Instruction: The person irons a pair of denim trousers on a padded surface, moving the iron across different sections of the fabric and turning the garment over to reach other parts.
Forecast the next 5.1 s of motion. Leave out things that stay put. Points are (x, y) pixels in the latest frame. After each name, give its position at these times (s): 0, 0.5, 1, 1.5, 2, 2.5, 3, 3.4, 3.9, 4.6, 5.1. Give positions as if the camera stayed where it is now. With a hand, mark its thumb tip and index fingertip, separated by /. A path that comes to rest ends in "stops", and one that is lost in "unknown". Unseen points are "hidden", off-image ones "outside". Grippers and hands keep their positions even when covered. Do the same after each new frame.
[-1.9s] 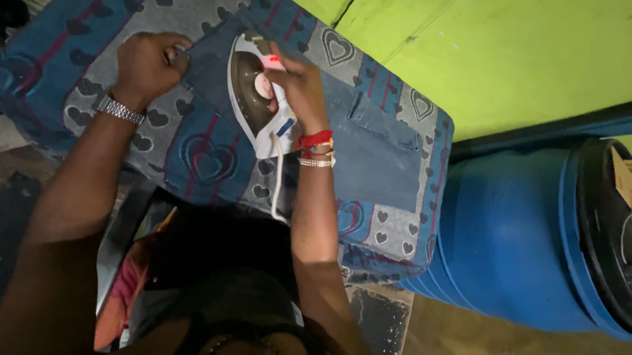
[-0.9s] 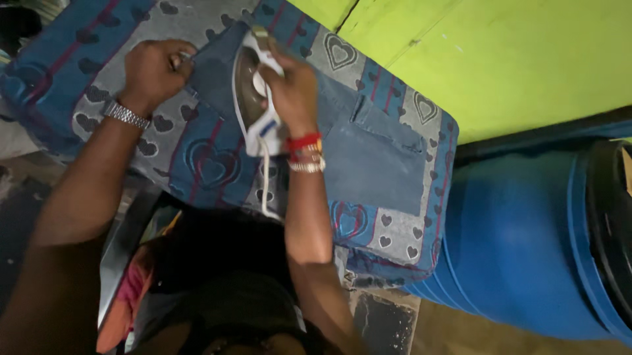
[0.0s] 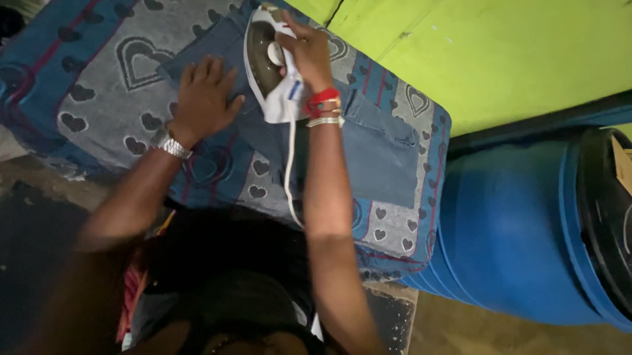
white and brown clothes iron: (275, 65) (271, 46) (280, 48) (302, 78) (292, 90) (291, 103) (280, 102) (253, 85) (265, 96) stops
left hand: (242, 98)/(231, 72) (243, 97)/(229, 66) (244, 103)/(229, 69) (242, 101)/(228, 69) (229, 90)/(227, 74) (205, 75)/(207, 69) (178, 54)/(182, 40) (179, 53)/(177, 33) stops
right hand: (282, 36)/(283, 14) (273, 13)/(271, 4) (280, 9)/outside (307, 44)/(304, 28) (301, 65)/(295, 47) (296, 81)/(289, 58) (287, 81)/(278, 54) (259, 65)/(249, 38) (272, 77)/(261, 49) (274, 78)/(261, 52) (271, 75)/(263, 46)

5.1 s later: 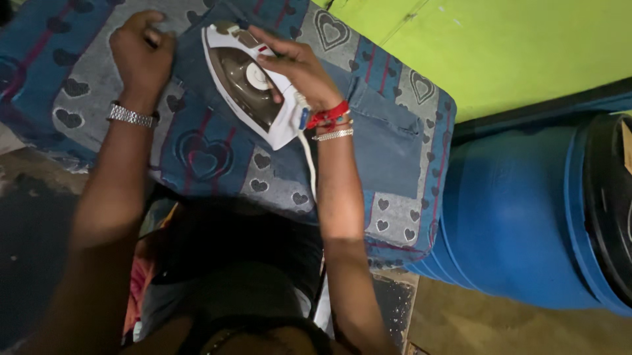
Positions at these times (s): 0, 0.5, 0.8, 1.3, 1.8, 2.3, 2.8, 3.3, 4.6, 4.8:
white and brown clothes iron: (254, 85) (244, 101) (240, 102) (254, 97) (275, 110) (300, 80) (311, 77) (313, 87) (326, 111) (322, 88)
left hand: (168, 37)/(163, 21) (160, 40)/(162, 25) (163, 40)/(162, 26) (159, 44)/(167, 32) (233, 64)/(240, 41) (249, 85)/(248, 61) (258, 103)/(256, 86) (259, 101)/(257, 91) (275, 91)/(268, 54) (272, 85)/(269, 52)
right hand: (263, 62)/(253, 31) (253, 86)/(249, 48) (244, 94)/(240, 51) (260, 80)/(259, 45) (284, 98)/(291, 67) (309, 60)/(311, 34) (321, 55)/(321, 33) (324, 63)/(326, 39) (333, 91)/(334, 65) (329, 65)/(335, 41)

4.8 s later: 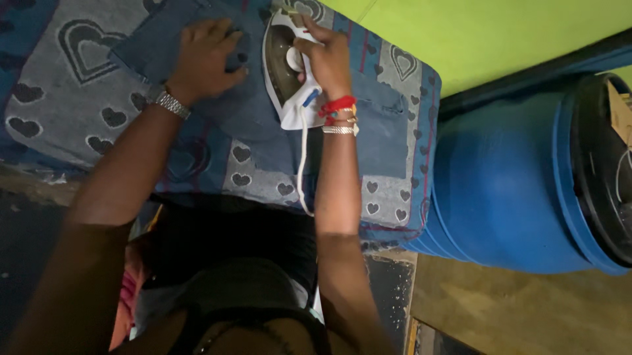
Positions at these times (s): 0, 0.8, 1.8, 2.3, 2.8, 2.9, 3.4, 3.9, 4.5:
white and brown clothes iron: (293, 71) (305, 101) (307, 109) (317, 97) (329, 103) (330, 96) (328, 126) (342, 163) (334, 155)
left hand: (243, 74)/(236, 38) (249, 81)/(247, 45) (256, 91)/(251, 59) (257, 88)/(253, 57) (269, 103)/(273, 75) (269, 103)/(273, 74) (269, 107)/(273, 76) (249, 65)/(260, 51) (272, 110)/(276, 81)
right hand: (297, 46)/(301, 19) (314, 82)/(318, 52) (317, 90)/(327, 63) (328, 78)/(337, 53) (340, 89)/(354, 64) (340, 84)/(354, 60) (342, 120)/(350, 91) (364, 160)/(355, 131) (347, 156)/(358, 125)

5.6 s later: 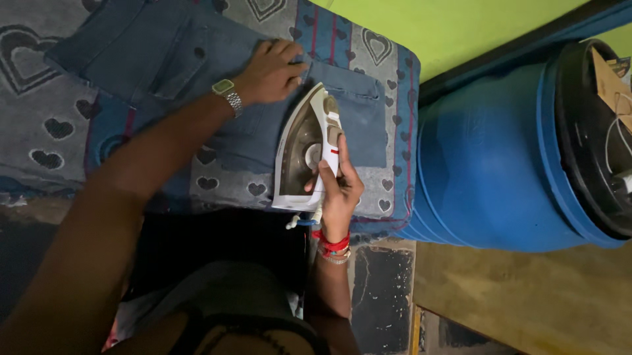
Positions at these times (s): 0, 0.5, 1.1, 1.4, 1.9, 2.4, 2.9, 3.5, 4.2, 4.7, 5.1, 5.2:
white and brown clothes iron: (309, 151) (314, 149) (312, 150) (310, 139) (298, 126) (297, 145) (323, 164) (347, 161) (394, 174) (405, 133) (402, 169) (405, 155)
left hand: (294, 81)/(303, 66) (296, 73)/(304, 55) (270, 57)/(283, 51) (257, 47)/(270, 44) (254, 46)/(270, 43) (253, 49)/(270, 44) (271, 54)/(271, 46) (298, 80)/(302, 56) (312, 137)/(321, 100) (321, 175)/(332, 145) (322, 184)/(321, 174) (323, 174)/(320, 166)
right hand: (321, 163)/(340, 135) (323, 166)/(344, 138) (321, 161)/(336, 117) (323, 145)/(333, 105) (313, 127)/(319, 90) (312, 147)/(313, 108) (338, 163)/(345, 131) (362, 160)/(373, 133) (404, 176)/(422, 153) (426, 128)/(433, 108) (426, 166)/(430, 144) (429, 153)/(433, 132)

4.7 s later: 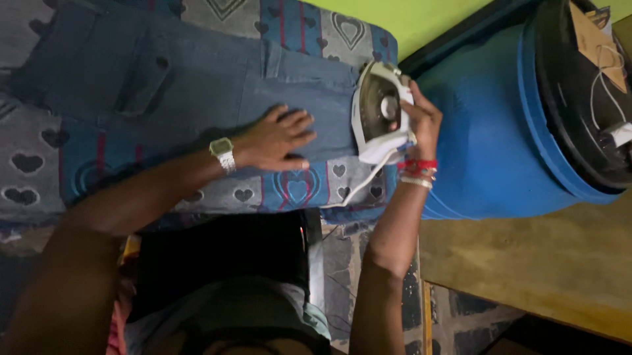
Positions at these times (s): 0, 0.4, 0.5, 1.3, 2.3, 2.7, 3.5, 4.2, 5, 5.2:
white and brown clothes iron: (383, 112) (385, 149) (387, 135) (378, 151) (268, 130) (257, 147) (284, 145) (330, 155) (254, 131) (221, 106)
left hand: (304, 167)/(312, 136) (307, 176)/(305, 166) (306, 166)/(302, 158) (260, 84)/(278, 74) (212, 152)/(205, 121) (154, 106)/(148, 99) (151, 100)/(142, 83) (240, 136)/(234, 104) (155, 96)/(128, 63) (150, 92)/(129, 71)
right hand: (402, 104)/(407, 83) (408, 143)/(409, 120) (409, 129)/(411, 108) (407, 155)/(400, 126) (290, 139)/(283, 92) (277, 157)/(271, 109) (302, 147)/(301, 111) (347, 159)/(357, 128) (274, 132)/(268, 93) (233, 95)/(230, 56)

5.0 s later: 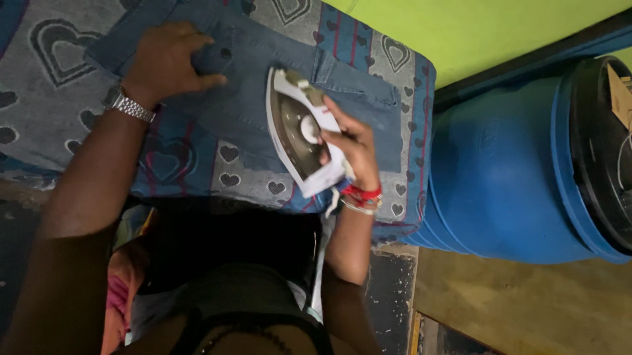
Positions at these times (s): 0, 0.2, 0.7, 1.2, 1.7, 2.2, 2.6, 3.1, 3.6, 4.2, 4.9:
white and brown clothes iron: (304, 132) (281, 104) (268, 77) (249, 86) (241, 80) (239, 95) (239, 117) (245, 129) (244, 132) (242, 135) (247, 94)
left hand: (219, 82)/(205, 48) (217, 78)/(205, 56) (195, 57)/(187, 51) (194, 53)/(185, 46) (194, 50)/(185, 44) (190, 43)/(183, 39) (188, 43)/(180, 40) stops
right hand: (323, 137)/(325, 101) (295, 96)/(300, 61) (278, 61)/(282, 26) (260, 70)/(262, 34) (247, 59)/(252, 25) (246, 80)/(250, 41) (246, 106)/(245, 67) (254, 125)/(247, 82) (250, 129)/(243, 88) (249, 133)/(244, 90) (253, 75)/(256, 40)

